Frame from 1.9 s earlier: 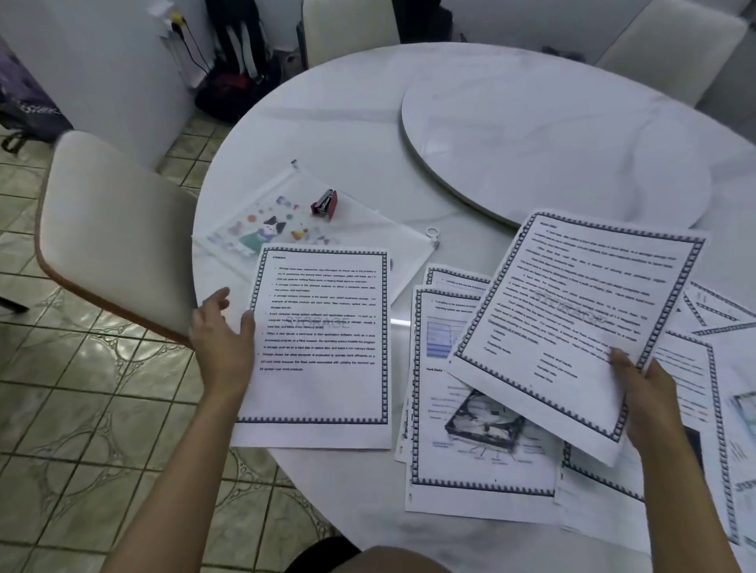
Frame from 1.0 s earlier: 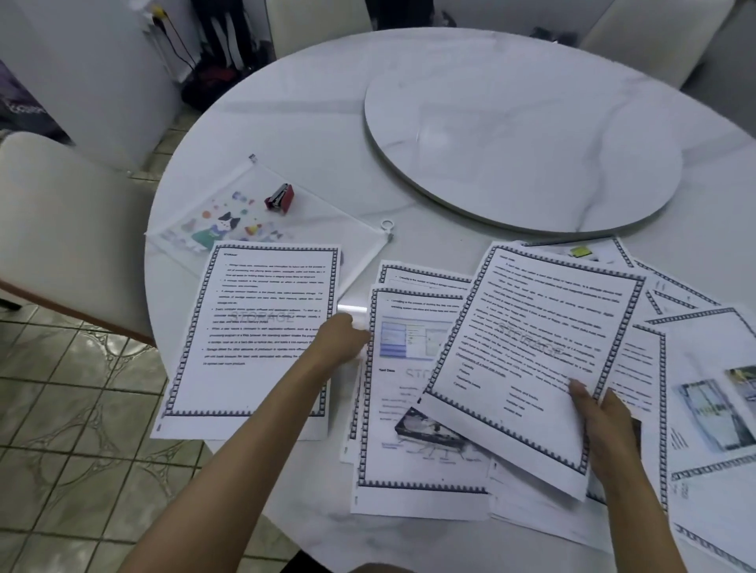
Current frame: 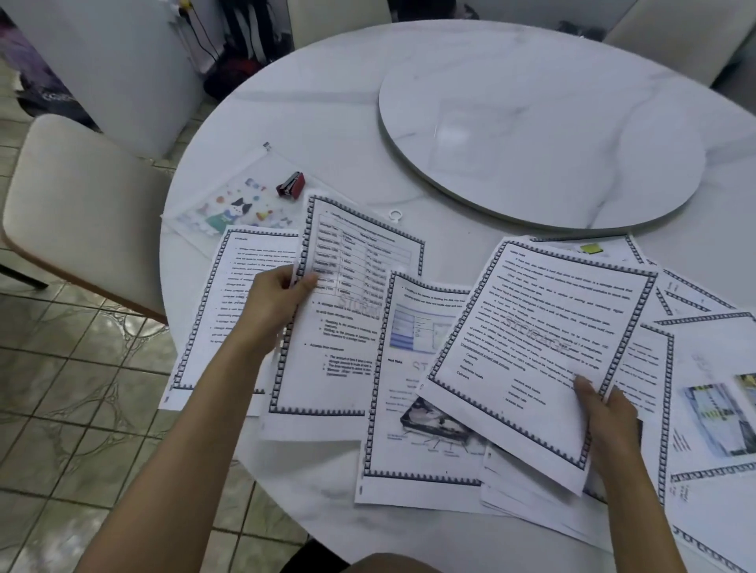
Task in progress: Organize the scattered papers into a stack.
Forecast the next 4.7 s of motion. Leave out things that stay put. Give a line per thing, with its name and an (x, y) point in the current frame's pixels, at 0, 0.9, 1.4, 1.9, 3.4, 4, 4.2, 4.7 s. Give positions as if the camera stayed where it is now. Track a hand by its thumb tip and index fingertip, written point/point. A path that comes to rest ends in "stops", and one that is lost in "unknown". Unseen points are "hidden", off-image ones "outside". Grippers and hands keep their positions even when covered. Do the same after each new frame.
text sheet titled Storage: (227, 310) (227, 310) (227, 310) (260, 319) (313, 308) (274, 228) (297, 233) (284, 319)
text sheet with short two-column list: (541, 352) (459, 334) stops
sheet with storage terms table: (340, 313) (354, 286) (364, 313) (435, 333) (331, 442) hidden hidden hidden
left hand: (316, 273)/(321, 276) (313, 254)/(336, 249) (263, 266)/(272, 257) (210, 312)/(174, 299) (255, 304)/(258, 294) (240, 284)/(230, 276) (250, 298)/(247, 313) (235, 328)/(239, 316)
right hand: (581, 374)/(582, 365) (429, 308)/(420, 293) (395, 301)/(396, 294) (467, 314)/(466, 326) (413, 297)/(380, 305) (360, 279)/(352, 283) (360, 294)/(352, 293) (390, 323)/(398, 304)

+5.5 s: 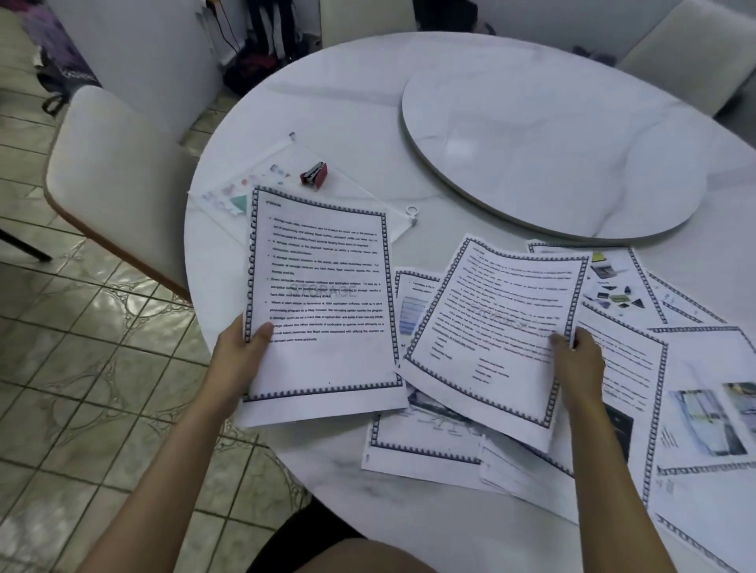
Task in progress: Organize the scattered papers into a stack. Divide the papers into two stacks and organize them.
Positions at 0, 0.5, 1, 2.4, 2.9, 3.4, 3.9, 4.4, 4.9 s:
text sheet titled Storage: (321, 302) (346, 282) (349, 294) (296, 268) stops
text sheet with short two-column list: (499, 333) (524, 325) (272, 378) hidden hidden hidden hidden hidden hidden
sheet with hard drive diagram: (425, 419) (425, 419) (425, 419) (425, 419) (425, 419) (425, 419) (432, 374) (411, 323) (400, 325)
left hand: (269, 318)/(267, 303) (272, 316)/(283, 305) (285, 298)/(291, 286) (244, 275)/(232, 246) (274, 278)/(267, 237) (381, 354)/(368, 329) (402, 337)/(397, 354) (370, 287)/(379, 298) (284, 268)/(286, 258)
right hand: (557, 331)/(559, 332) (557, 325)/(544, 333) (428, 298)/(409, 290) (346, 296)/(352, 282) (401, 321)/(402, 304) (485, 348)/(484, 334) (484, 352)/(481, 337) (482, 319)/(480, 313) (454, 312)/(445, 324)

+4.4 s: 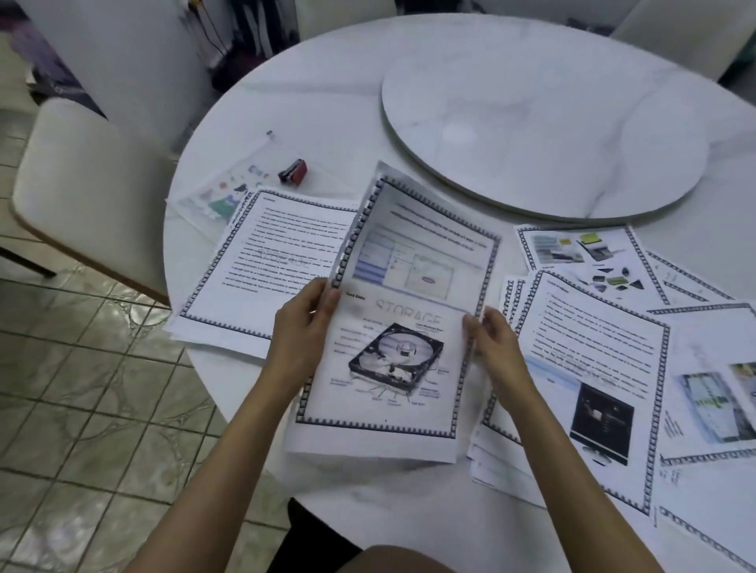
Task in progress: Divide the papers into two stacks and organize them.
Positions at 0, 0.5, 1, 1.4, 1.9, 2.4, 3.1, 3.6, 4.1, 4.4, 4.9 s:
text sheet titled Storage: (269, 265) (269, 265) (279, 275) (258, 247) (217, 140) (292, 234) (275, 290) stops
sheet with hard drive diagram: (396, 319) (363, 308) (367, 302) (374, 287) (417, 251) (373, 272) (305, 351) hidden hidden hidden hidden
sheet with black monitor picture: (581, 384) (581, 384) (581, 384) (581, 384) (581, 384) (581, 384) (581, 384) (581, 384) (581, 384) (570, 388) (550, 391)
left hand: (339, 286)/(349, 297) (258, 271)/(262, 260) (225, 258)/(209, 242) (190, 224)/(194, 223) (140, 162)/(135, 146) (223, 211)/(234, 203) (215, 260)/(214, 235) (279, 273)/(281, 247) (420, 341)/(427, 319) (470, 360)/(473, 338) (482, 360)/(467, 337)
right hand: (466, 312)/(465, 305) (437, 305)/(429, 319) (443, 308)/(436, 319) (454, 305)/(443, 326) (480, 296)/(461, 312) (413, 270)/(405, 293) (351, 288)/(349, 266) (435, 306)/(430, 292) (673, 369)/(660, 360) (662, 394)/(670, 391) (636, 379)/(627, 376)

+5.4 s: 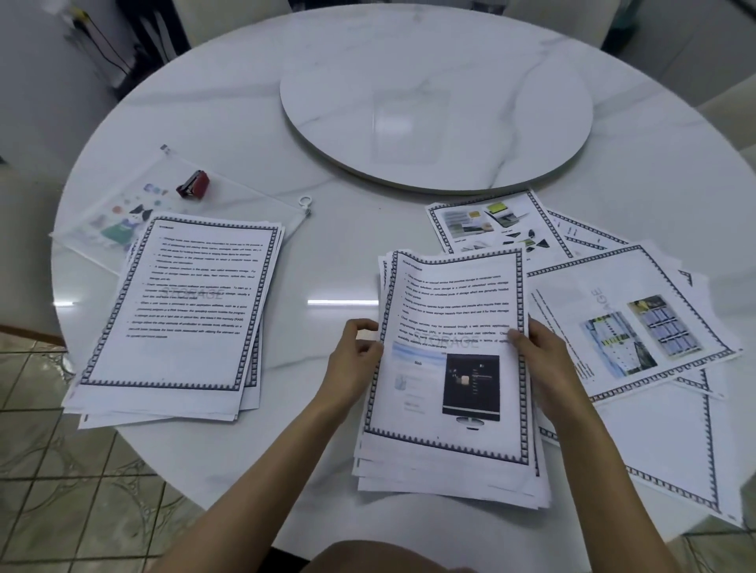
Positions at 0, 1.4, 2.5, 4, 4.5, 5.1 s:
sheet with black monitor picture: (451, 360) (321, 347) (411, 373) (129, 503) stops
text sheet titled Flash Memory: hidden hidden (199, 341) (177, 331) (138, 337) (145, 332)
left hand: (381, 335)/(379, 326) (267, 326)/(275, 321) (221, 304)/(230, 318) (215, 291)/(228, 300) (221, 302)/(242, 299) (218, 309)/(243, 303)
right hand: (510, 330)/(498, 318) (426, 312)/(426, 309) (528, 343)/(527, 325) (410, 333)/(412, 322) (369, 305)/(375, 308) (381, 295)/(384, 294)

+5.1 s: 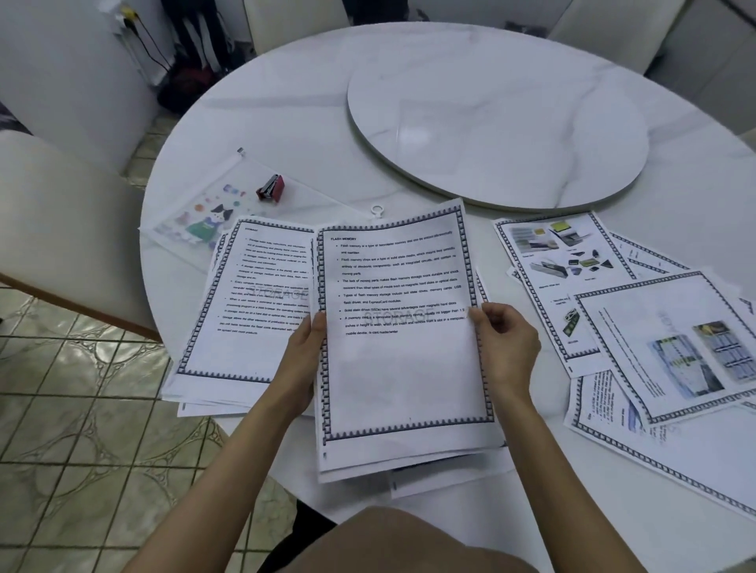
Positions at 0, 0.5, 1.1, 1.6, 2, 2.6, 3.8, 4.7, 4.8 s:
text sheet titled Flash Memory: (402, 333) (398, 341) (475, 333) (478, 351) (478, 363) (432, 452) stops
sheet with memory card pictures: hidden hidden (342, 355) (317, 307) (358, 314) (351, 336) (378, 357) (426, 332) (449, 330)
left hand: (323, 310)/(342, 305) (318, 315)/(326, 315) (304, 303)/(318, 300) (274, 253)/(303, 253) (294, 259)/(325, 260) (324, 279)/(356, 284) (310, 316)/(326, 315) (308, 325)/(307, 310) (305, 323)/(303, 306)
right hand: (475, 306)/(477, 305) (477, 316)/(473, 314) (554, 319)/(551, 313) (551, 337)/(550, 333) (505, 315)/(498, 313) (406, 344)/(391, 356) (442, 342)/(448, 346) (509, 327)/(504, 323) (533, 327)/(529, 323)

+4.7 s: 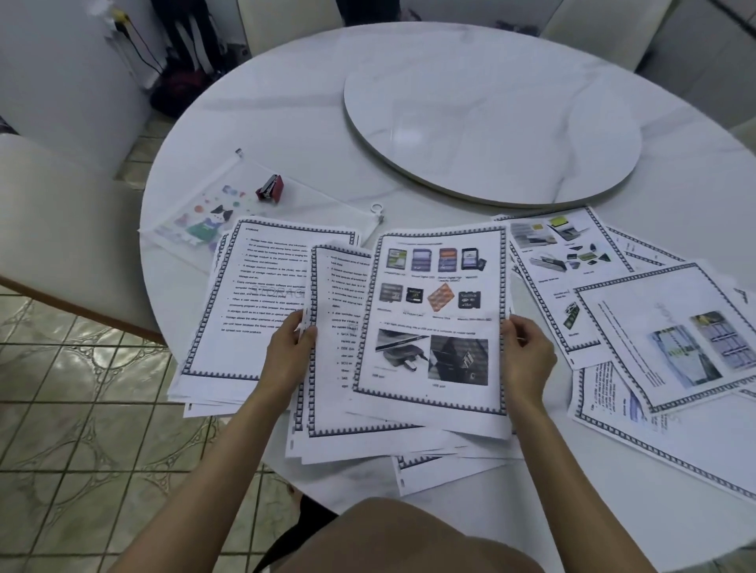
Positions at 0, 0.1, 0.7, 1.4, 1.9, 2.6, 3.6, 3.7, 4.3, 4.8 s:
text sheet titled Storage: (254, 301) (254, 301) (254, 301) (254, 301) (254, 301) (254, 301) (254, 301) (254, 301) (256, 301) (226, 279)
sheet with memory card pictures: (435, 325) (456, 322) (504, 330) (526, 369) (526, 369) (526, 369) hidden hidden hidden hidden
sheet with long bulleted text: (337, 348) (342, 349) (331, 248) (402, 269) (424, 289) (507, 318) (499, 323) stops
sheet with numbered text lists: hidden hidden hidden hidden hidden (364, 301) (357, 289) (372, 298) (398, 322) (404, 299)
left hand: (312, 323)/(311, 308) (309, 321)/(306, 305) (251, 245)/(262, 227) (315, 259)/(325, 240) (339, 276)/(352, 265) (316, 270)/(330, 259) (291, 259)/(308, 246) (296, 267)/(313, 258) (207, 313)/(183, 303) (220, 280)/(226, 269)
right hand: (511, 321)/(506, 317) (535, 320)/(531, 317) (574, 340)/(573, 335) (533, 285)/(503, 294) (496, 294)/(503, 306) (583, 324)/(583, 322) (486, 287)/(441, 299) (455, 291)/(427, 297) (443, 315)/(438, 313) (448, 297)/(444, 298)

